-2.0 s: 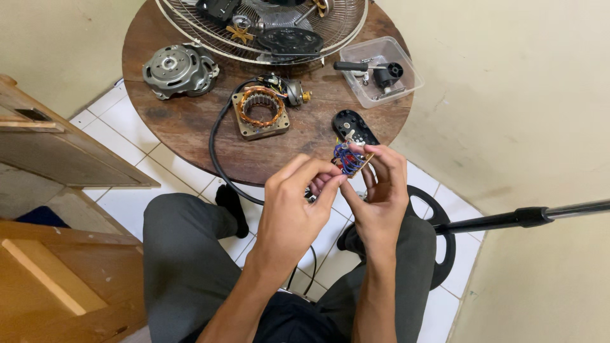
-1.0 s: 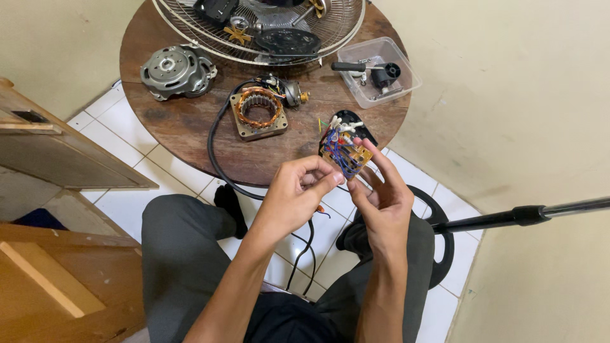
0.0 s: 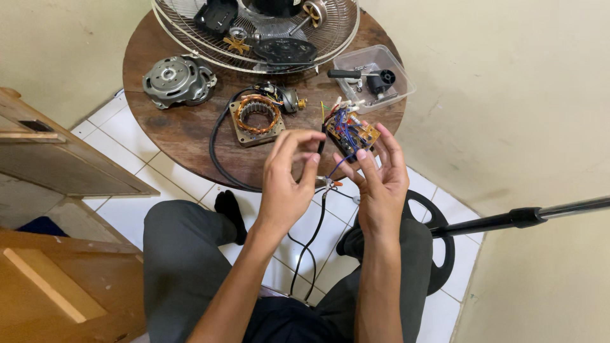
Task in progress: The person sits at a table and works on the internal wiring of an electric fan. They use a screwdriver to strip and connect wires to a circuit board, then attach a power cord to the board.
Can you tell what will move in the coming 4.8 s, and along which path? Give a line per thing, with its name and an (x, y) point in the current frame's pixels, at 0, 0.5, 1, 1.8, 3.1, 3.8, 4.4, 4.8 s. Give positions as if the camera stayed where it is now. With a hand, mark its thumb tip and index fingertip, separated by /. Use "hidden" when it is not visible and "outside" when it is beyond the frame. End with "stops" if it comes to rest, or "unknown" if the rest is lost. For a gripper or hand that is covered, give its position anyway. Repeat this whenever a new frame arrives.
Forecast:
circuit board with colored wires: (351, 131) (344, 133) (324, 90) (341, 116) (296, 88) (251, 83) (319, 125) (313, 129)
black power cord: (315, 232) (324, 233) (320, 217) (383, 194) (325, 194) (285, 195) (341, 204) (339, 204)
left hand: (322, 157)/(322, 133) (339, 145)/(348, 103) (320, 94)/(317, 73) (327, 116)/(326, 102) (283, 97)/(278, 82) (238, 97)/(231, 75) (318, 137)/(315, 115) (308, 138)/(307, 121)
right hand: (360, 152)/(376, 124) (365, 151)/(370, 119) (332, 187)/(328, 170) (405, 143)/(402, 130) (337, 111)/(330, 106) (286, 96)/(274, 81) (334, 136)/(336, 124) (343, 141)/(339, 132)

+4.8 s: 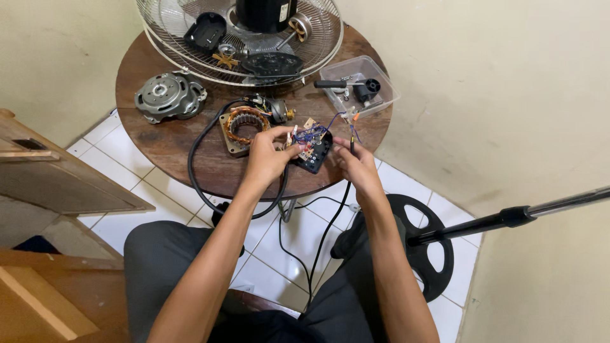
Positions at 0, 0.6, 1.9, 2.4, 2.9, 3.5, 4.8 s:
circuit board with colored wires: (308, 139) (315, 134) (320, 148) (318, 144) (322, 143) (317, 143) (316, 137)
black power cord: (337, 212) (337, 210) (356, 225) (350, 223) (349, 222) (350, 219) (347, 217)
black plastic switch housing: (314, 153) (314, 153) (314, 153) (314, 153) (314, 153) (314, 153) (329, 137)
left hand: (304, 148)/(302, 132) (305, 142)/(303, 120) (296, 161)/(308, 145) (298, 166)/(307, 157) (313, 164)/(319, 151) (318, 151)/(311, 141) (323, 156)/(321, 143)
right hand: (338, 150)/(334, 141) (336, 145)/(329, 139) (352, 156)/(355, 144) (341, 156)/(339, 146) (345, 154)/(344, 141) (334, 144)/(337, 140) (329, 150)/(329, 129)

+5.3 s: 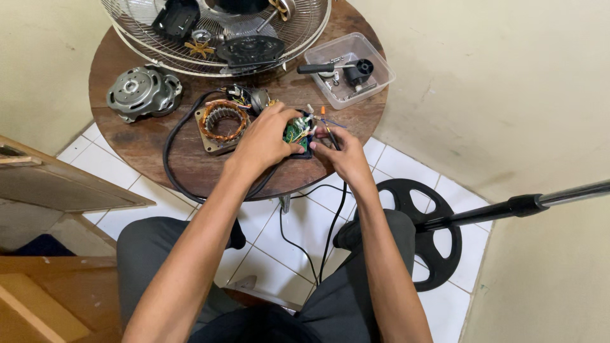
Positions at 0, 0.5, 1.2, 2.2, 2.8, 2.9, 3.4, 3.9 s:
circuit board with colored wires: (297, 133) (292, 131) (291, 135) (292, 140) (291, 140) (290, 140) (288, 136) (285, 138)
black power cord: (336, 215) (334, 215) (334, 216) (332, 216) (330, 216) (330, 216) (331, 219) (323, 218)
black plastic switch housing: (300, 136) (295, 135) (294, 137) (292, 141) (288, 142) (288, 142) (286, 142) (282, 141)
left hand: (302, 153)/(299, 118) (297, 147)/(296, 120) (299, 148)/(297, 122) (301, 137)/(290, 117) (304, 126)/(287, 116) (303, 126)/(286, 116) (289, 130)/(279, 112) (288, 135)/(282, 112)
right hand: (312, 146)/(317, 133) (308, 147)/(309, 129) (307, 148)/(309, 133) (301, 159)/(306, 133) (301, 154)/(303, 147) (302, 153)/(304, 148) (305, 143)/(307, 136) (288, 164)/(300, 135)

